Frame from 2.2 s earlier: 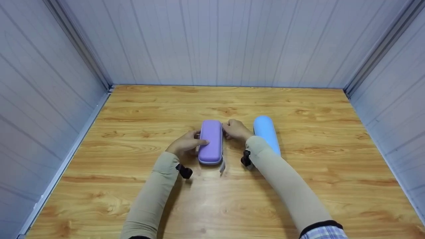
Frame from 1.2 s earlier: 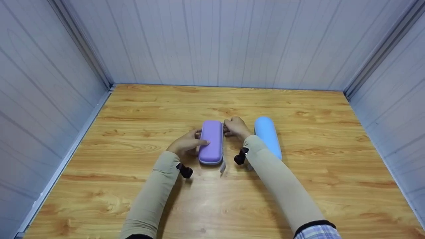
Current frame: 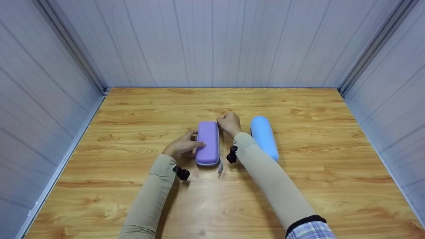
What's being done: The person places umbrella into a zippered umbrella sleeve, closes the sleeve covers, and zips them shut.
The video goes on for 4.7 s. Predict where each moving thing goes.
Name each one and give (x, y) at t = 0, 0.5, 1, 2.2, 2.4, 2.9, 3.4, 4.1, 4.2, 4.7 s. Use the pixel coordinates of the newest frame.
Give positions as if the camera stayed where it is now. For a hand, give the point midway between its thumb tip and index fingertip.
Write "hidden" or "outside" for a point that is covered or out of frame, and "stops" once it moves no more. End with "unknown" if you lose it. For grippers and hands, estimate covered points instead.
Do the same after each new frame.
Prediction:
right hand: (220, 120) (219, 121) (216, 120) (212, 118) (213, 118) (212, 118) (209, 117) (206, 117) stops

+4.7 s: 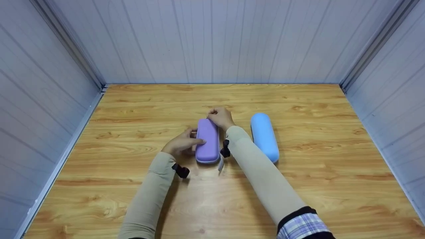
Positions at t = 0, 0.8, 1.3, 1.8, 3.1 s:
right hand: (205, 114) (206, 114) (212, 119) (212, 127) (209, 129)

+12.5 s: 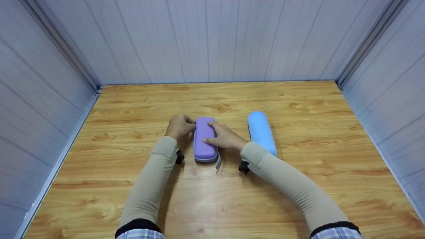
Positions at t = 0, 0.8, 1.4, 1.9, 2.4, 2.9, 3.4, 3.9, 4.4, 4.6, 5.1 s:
left hand: (193, 124) (191, 129) (191, 134) (190, 138) (190, 141) (190, 147) (190, 152) (190, 156) (189, 157) (188, 158) (191, 161)

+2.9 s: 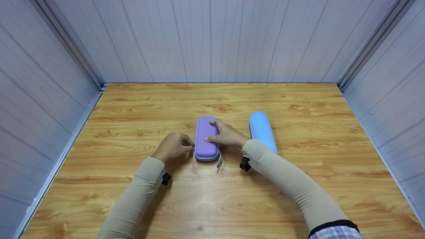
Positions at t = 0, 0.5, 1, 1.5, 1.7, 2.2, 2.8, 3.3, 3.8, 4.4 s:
left hand: (191, 146) (191, 151) (191, 154) (190, 156) (190, 156) (192, 159) (197, 163) (202, 163) (203, 163) (198, 139)

